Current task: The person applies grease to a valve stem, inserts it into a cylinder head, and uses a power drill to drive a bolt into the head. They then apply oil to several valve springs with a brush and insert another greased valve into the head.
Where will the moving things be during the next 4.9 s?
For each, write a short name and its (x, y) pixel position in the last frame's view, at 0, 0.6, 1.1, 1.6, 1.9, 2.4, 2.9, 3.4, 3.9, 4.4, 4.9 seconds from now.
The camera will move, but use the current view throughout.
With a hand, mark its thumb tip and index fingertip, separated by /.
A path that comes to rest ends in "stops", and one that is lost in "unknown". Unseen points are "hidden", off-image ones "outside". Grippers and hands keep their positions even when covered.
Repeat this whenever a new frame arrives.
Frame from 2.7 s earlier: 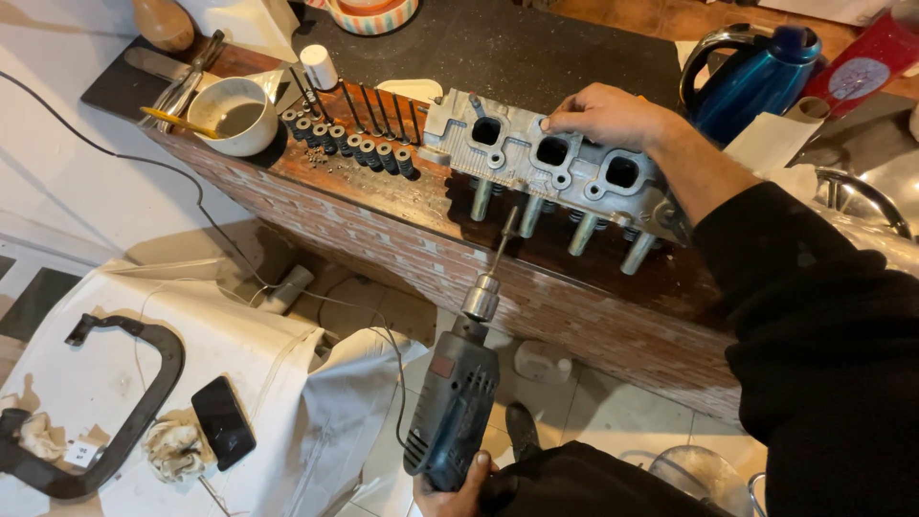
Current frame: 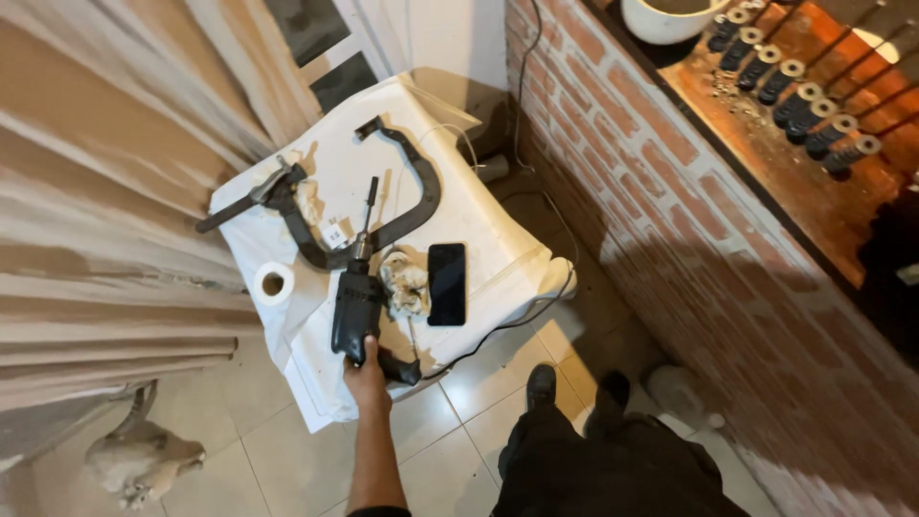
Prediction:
corded power drill: (358, 306) (404, 260) stops
left hand: (367, 337)/(357, 346) (412, 321)/(391, 312) (390, 315)/(373, 318) (916, 358)/(874, 343) (863, 334)/(851, 306) (898, 336)/(894, 317) (877, 371)/(859, 364) (887, 366)/(862, 364) (875, 374)/(852, 371) (881, 377)/(853, 366) (717, 236)/(703, 220)

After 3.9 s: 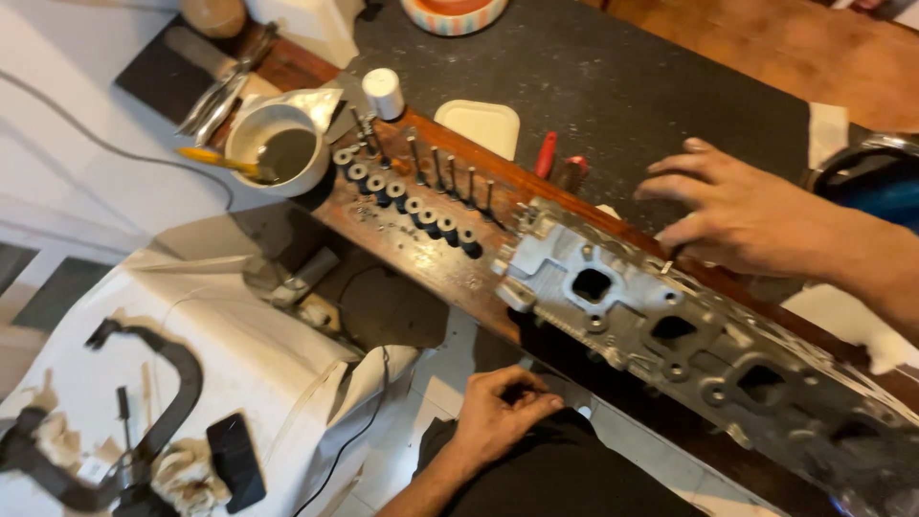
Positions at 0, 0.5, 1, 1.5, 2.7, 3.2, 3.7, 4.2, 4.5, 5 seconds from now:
yellow-handled brush: (223, 161) (223, 161) (223, 161) (213, 175) (196, 157) (229, 155) (187, 155) (201, 160) (208, 164) (209, 164)
dark steel engine valve: (668, 264) (661, 237) (650, 67) (285, 104) (283, 145) (277, 143) (286, 141) (289, 139) (295, 144) (297, 143)
left hand: (555, 403)/(544, 402) (553, 410)/(536, 404) (363, 352)/(353, 336) (217, 169)/(214, 168) (192, 149)/(201, 153) (233, 147)/(233, 149) (177, 148)/(196, 156) (195, 153)/(207, 157) (212, 157)/(212, 155) (210, 157)/(214, 162)
right hand: (692, 260)/(684, 247) (707, 206)/(687, 213) (636, 97)/(639, 77) (283, 125)/(288, 118) (285, 160)/(283, 149) (278, 156)/(276, 147) (287, 159)/(285, 147) (287, 158)/(291, 148) (292, 163)/(312, 148) (294, 162)/(314, 149)

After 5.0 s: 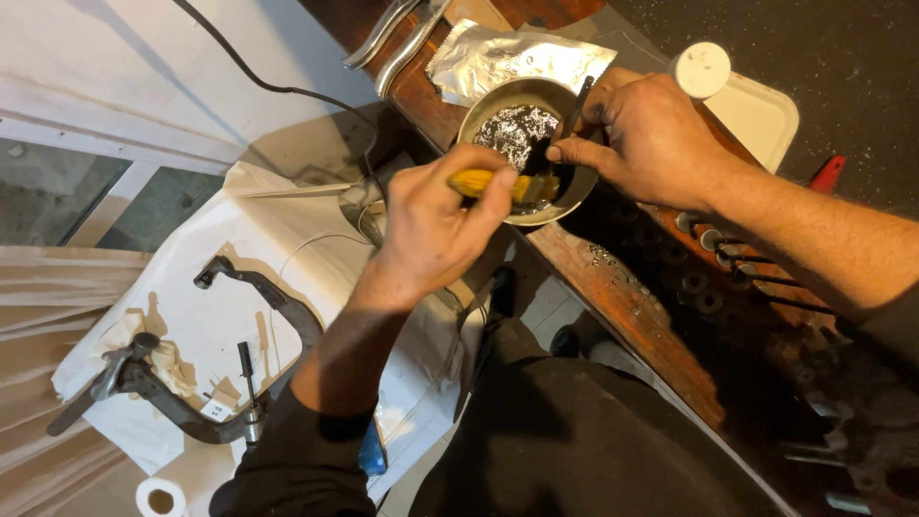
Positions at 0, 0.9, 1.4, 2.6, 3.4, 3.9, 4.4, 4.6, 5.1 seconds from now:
yellow-handled brush: (500, 185) (505, 162) (494, 150) (481, 158) (485, 156) (491, 156) (512, 151) (505, 147) (510, 141)
dark steel engine valve: (572, 124) (582, 122) (579, 132) (606, 121) (602, 121) (604, 122) (652, 145) (740, 158) (724, 174)
left hand: (509, 176)/(506, 179) (496, 150)/(498, 153) (494, 140)/(489, 144) (456, 174)/(446, 155) (459, 175)/(447, 154) (464, 174)/(452, 153) (494, 160)/(491, 152) (491, 157)/(485, 149) (494, 152)/(483, 144)
right hand: (560, 154)/(597, 141) (574, 155)/(577, 139) (580, 159)/(578, 137) (604, 153)/(597, 141) (589, 154)/(602, 139) (590, 154)/(611, 142) (642, 187)/(649, 157) (732, 194)/(743, 175) (718, 191)/(722, 177)

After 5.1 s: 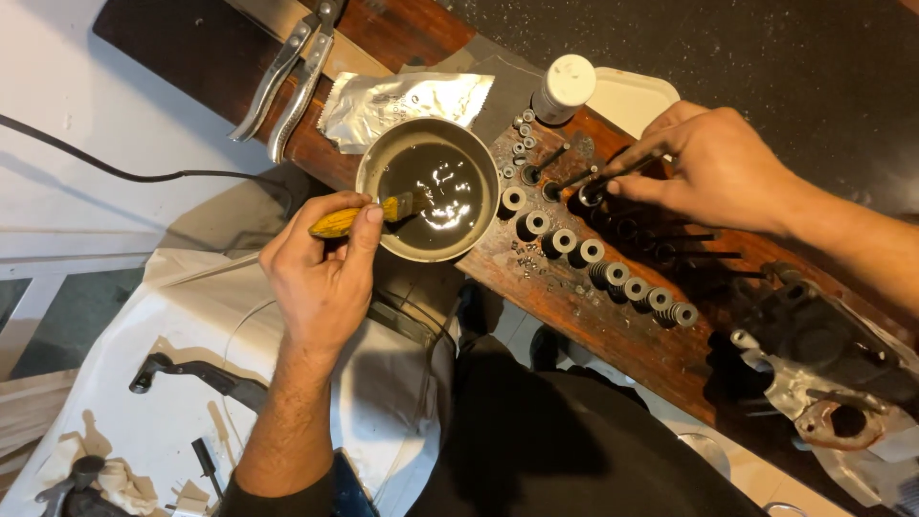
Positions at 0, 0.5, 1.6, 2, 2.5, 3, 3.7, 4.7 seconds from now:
yellow-handled brush: (365, 217) (369, 214) (370, 217) (320, 235) (338, 229) (351, 237) (335, 222) (341, 221)
dark steel engine valve: (626, 172) (603, 190) (587, 177) stops
left hand: (375, 210)/(364, 202) (379, 210)/(366, 201) (383, 210)/(370, 197) (293, 217)/(304, 216) (323, 219)/(324, 205) (338, 219)/(338, 212) (313, 212)/(315, 200) (330, 202)/(335, 196)
right hand: (623, 191)/(626, 174) (623, 205)/(625, 177) (605, 189)/(607, 148) (447, 192)/(440, 194) (466, 188)/(440, 200) (466, 179)/(446, 183) (437, 166)/(433, 210) (452, 177)/(436, 196)

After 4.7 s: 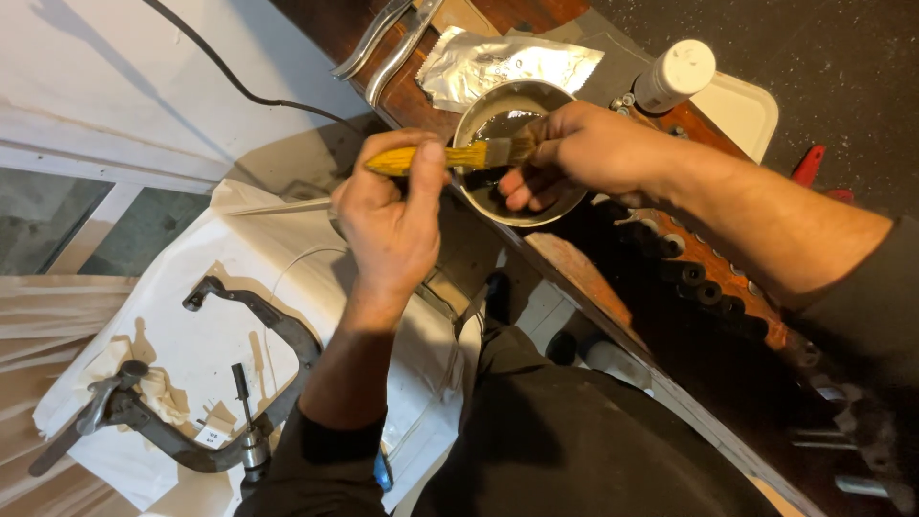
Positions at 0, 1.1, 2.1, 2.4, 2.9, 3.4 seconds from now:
yellow-handled brush: (452, 155) (417, 163) (446, 168) (447, 163) (445, 163) (437, 181)
dark steel engine valve: hidden hidden (697, 200) (689, 197) (741, 166) outside
left hand: (436, 144)/(438, 140) (381, 151)/(384, 147) (439, 157)/(426, 154) (452, 156)/(437, 153) (458, 155)/(426, 129) (391, 221)/(307, 182)
right hand: (532, 152)/(511, 171) (517, 147)/(523, 168) (733, 218)/(762, 170) (722, 205)/(728, 177) (796, 161)/(819, 127) outside

